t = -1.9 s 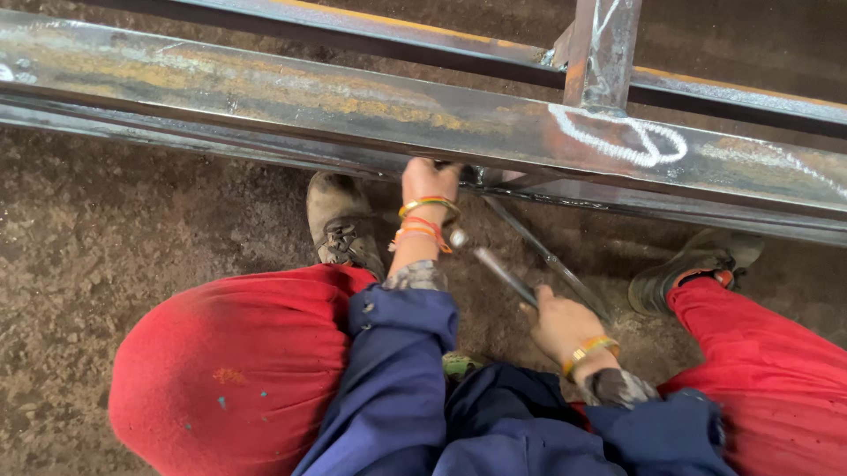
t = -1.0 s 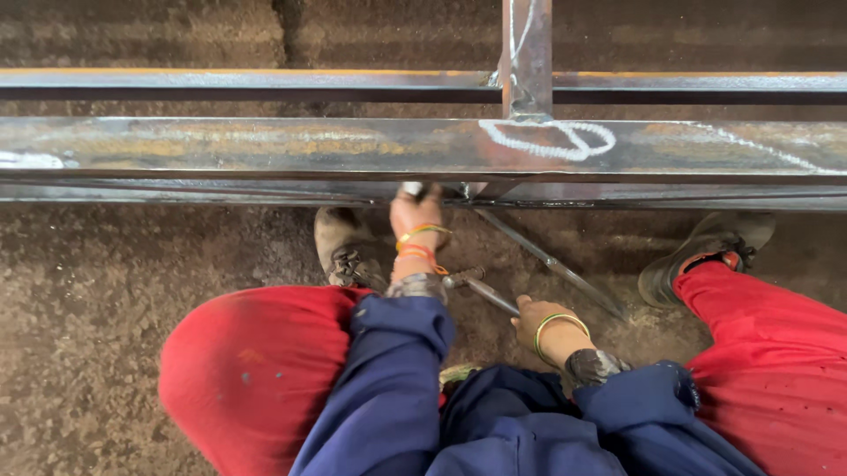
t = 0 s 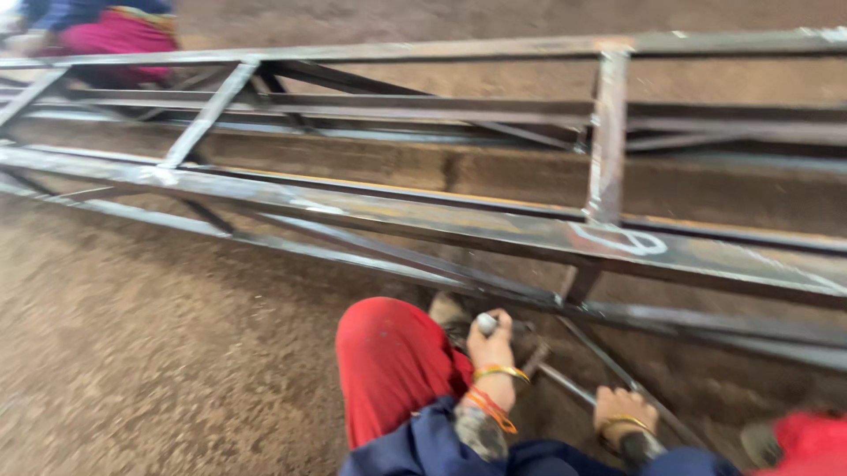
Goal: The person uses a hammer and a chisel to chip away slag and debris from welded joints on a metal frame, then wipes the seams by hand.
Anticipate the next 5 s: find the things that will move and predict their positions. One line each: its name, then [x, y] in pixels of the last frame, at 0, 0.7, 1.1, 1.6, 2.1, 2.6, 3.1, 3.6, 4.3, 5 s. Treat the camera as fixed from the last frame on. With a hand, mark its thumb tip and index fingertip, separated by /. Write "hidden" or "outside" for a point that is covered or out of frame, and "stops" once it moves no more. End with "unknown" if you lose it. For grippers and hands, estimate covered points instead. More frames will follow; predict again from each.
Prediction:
metal-handled hammer: [569, 385] [555, 367] [587, 353] stops
drill-bit chisel with flattened head: [488, 324] [622, 388] [666, 378] [701, 137] [688, 184] [662, 203] [660, 178] [578, 144] [579, 162] [573, 170]
left hand: [505, 313]/[501, 311] [605, 419]/[611, 367] [600, 398]/[604, 368] [549, 202]/[542, 177] [573, 234]/[552, 220] [578, 240]/[556, 230] [578, 204]/[552, 201] [572, 155]/[570, 133] [582, 167]/[579, 162] [579, 174]/[570, 165]
right hand: [604, 402]/[605, 399] [616, 370]/[597, 363] [664, 394]/[658, 398] [720, 148]/[724, 132] [705, 181]/[691, 178] [679, 202]/[667, 196] [662, 175]/[675, 170] [581, 138]/[592, 126] [611, 113]/[628, 85] [631, 110]/[647, 79]

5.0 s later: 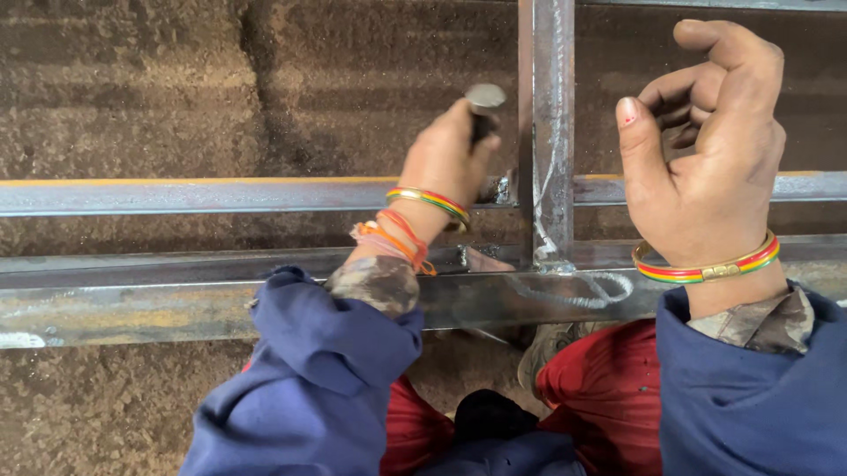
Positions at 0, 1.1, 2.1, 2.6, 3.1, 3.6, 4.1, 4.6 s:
drill-bit chisel with flattened head: [482, 127] [411, 190] [376, 194] [407, 183] [437, 182] [430, 170] [395, 167] [439, 161]
left hand: [493, 139]/[477, 117] [408, 181]/[362, 190] [389, 179]/[337, 202] [413, 174]/[368, 200] [436, 169]/[393, 192] [428, 166]/[383, 184] [405, 161]/[364, 158] [432, 171]/[424, 154]
right hand: [635, 104]/[699, 46] [617, 116]/[650, 75] [626, 117]/[642, 90] [609, 122]/[630, 95] [603, 140]/[616, 107] [604, 136]/[622, 102] stops

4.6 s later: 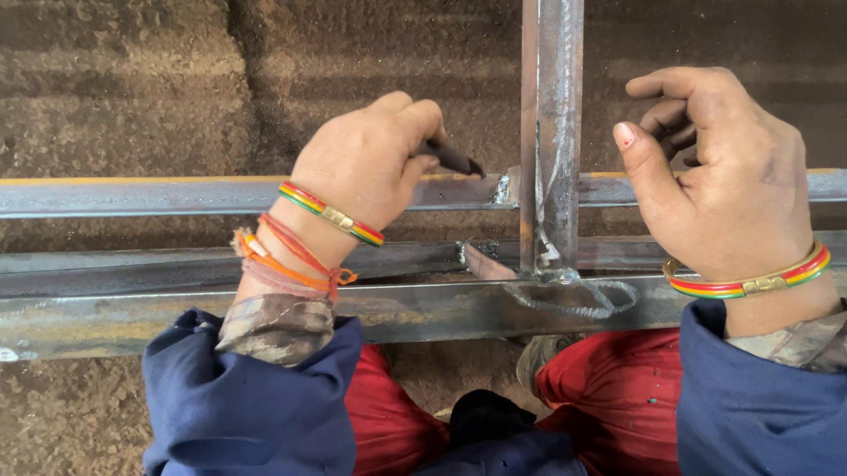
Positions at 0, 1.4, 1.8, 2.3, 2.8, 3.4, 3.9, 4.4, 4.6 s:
drill-bit chisel with flattened head: [439, 152] [475, 155] [478, 155] [484, 173] [476, 168] [483, 172] [487, 181] [470, 172] [481, 178]
left hand: [431, 162]/[423, 144] [476, 138]/[447, 140] [490, 149]/[463, 162] [493, 153]/[463, 176] [505, 157]/[480, 199] [515, 166]/[488, 221] [521, 153]/[477, 201] [499, 142]/[485, 194] [497, 145]/[485, 196]
right hand: [619, 125]/[642, 87] [630, 132]/[655, 96] [636, 135]/[662, 95] [612, 140]/[636, 109] [604, 134]/[630, 104] [602, 132]/[627, 104] [598, 134]/[619, 106] [601, 134]/[620, 96] [600, 141]/[619, 104]

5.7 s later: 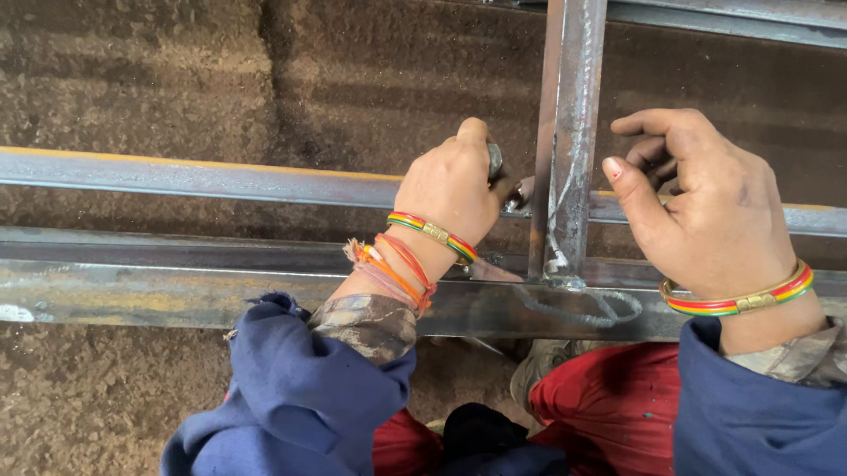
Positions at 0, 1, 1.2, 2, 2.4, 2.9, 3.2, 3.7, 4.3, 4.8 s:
metal-handled hammer: [490, 348] [490, 348] [490, 348] [490, 348] [490, 348] [490, 348] [490, 348] [490, 348] [490, 348] [470, 300]
drill-bit chisel with flattened head: [498, 169] [529, 147] [530, 126] [531, 125] [536, 129] [546, 139] [531, 145] [440, 173] [431, 257] [331, 291]
left hand: [510, 180]/[479, 149] [535, 157]/[526, 131] [541, 142]/[529, 100] [539, 140]/[529, 121] [542, 147]/[532, 118] [546, 155]/[538, 117] [536, 163]/[524, 134] [461, 140]/[431, 124] [454, 221]/[433, 206] [301, 245]/[303, 254]
right hand: [610, 162]/[625, 129] [613, 165]/[628, 123] [619, 164]/[634, 121] [614, 167]/[627, 125] [608, 168]/[623, 126] [615, 157]/[631, 119] [656, 202]/[674, 170] [661, 341]/[680, 297] [503, 396]/[512, 370] [480, 331]/[483, 306]

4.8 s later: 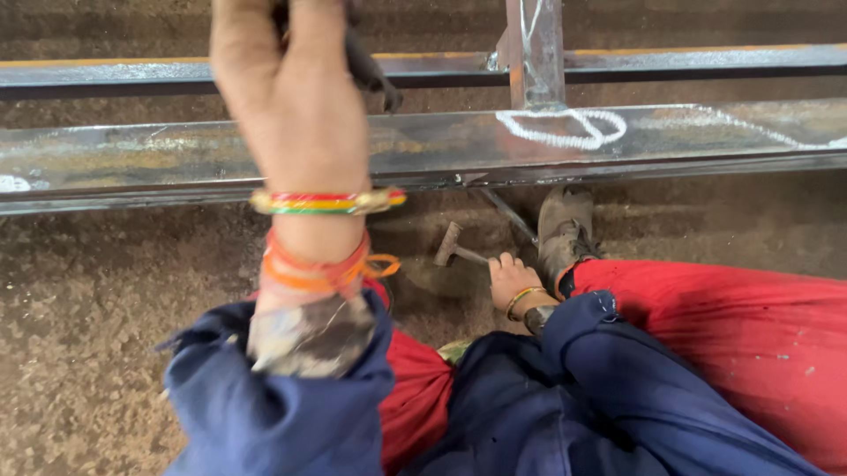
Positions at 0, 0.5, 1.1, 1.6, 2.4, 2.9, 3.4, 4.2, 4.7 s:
metal-handled hammer: [482, 259] [481, 263] [464, 279] [484, 283] [710, 10] outside outside outside outside
drill-bit chisel with flattened head: [347, 50] [293, 53] [356, 48] [300, 25] [416, 21] [447, 55] [461, 53] [465, 31] [437, 8]
left hand: outside [226, 5]/[256, 4] outside outside outside [439, 18]/[434, 17] [463, 28]/[452, 33] [461, 27]/[455, 34] outside
right hand: [495, 288]/[495, 264] [490, 286]/[497, 268] [467, 293]/[477, 291] [497, 307]/[508, 285] outside outside outside outside outside

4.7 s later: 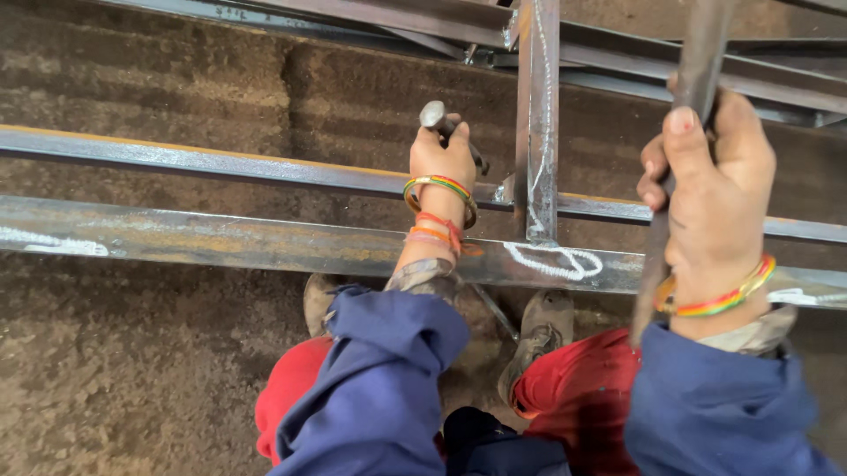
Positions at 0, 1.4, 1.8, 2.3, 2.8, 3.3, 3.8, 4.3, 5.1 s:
metal-handled hammer: [680, 145] [671, 133] [667, 140] [653, 149] [685, 152] [679, 153] [674, 148] [665, 141] [695, 146]
drill-bit chisel with flattened head: [454, 136] [508, 161] [505, 160] [508, 153] [508, 147] [516, 147] [509, 147] [515, 147] [515, 156]
left hand: [465, 126]/[457, 121] [512, 169]/[500, 154] [510, 167]/[503, 151] [513, 163]/[504, 144] [515, 159]/[507, 135] [523, 157]/[517, 131] [517, 160]/[503, 140] [518, 163]/[504, 150] [515, 169]/[505, 156]
right hand: [680, 106]/[670, 98] [642, 140]/[668, 111] [646, 155]/[669, 112] [633, 159]/[653, 124] [661, 151]/[690, 120] [656, 154]/[683, 123] [645, 152]/[685, 114] [638, 142]/[678, 99] [654, 154]/[696, 105]

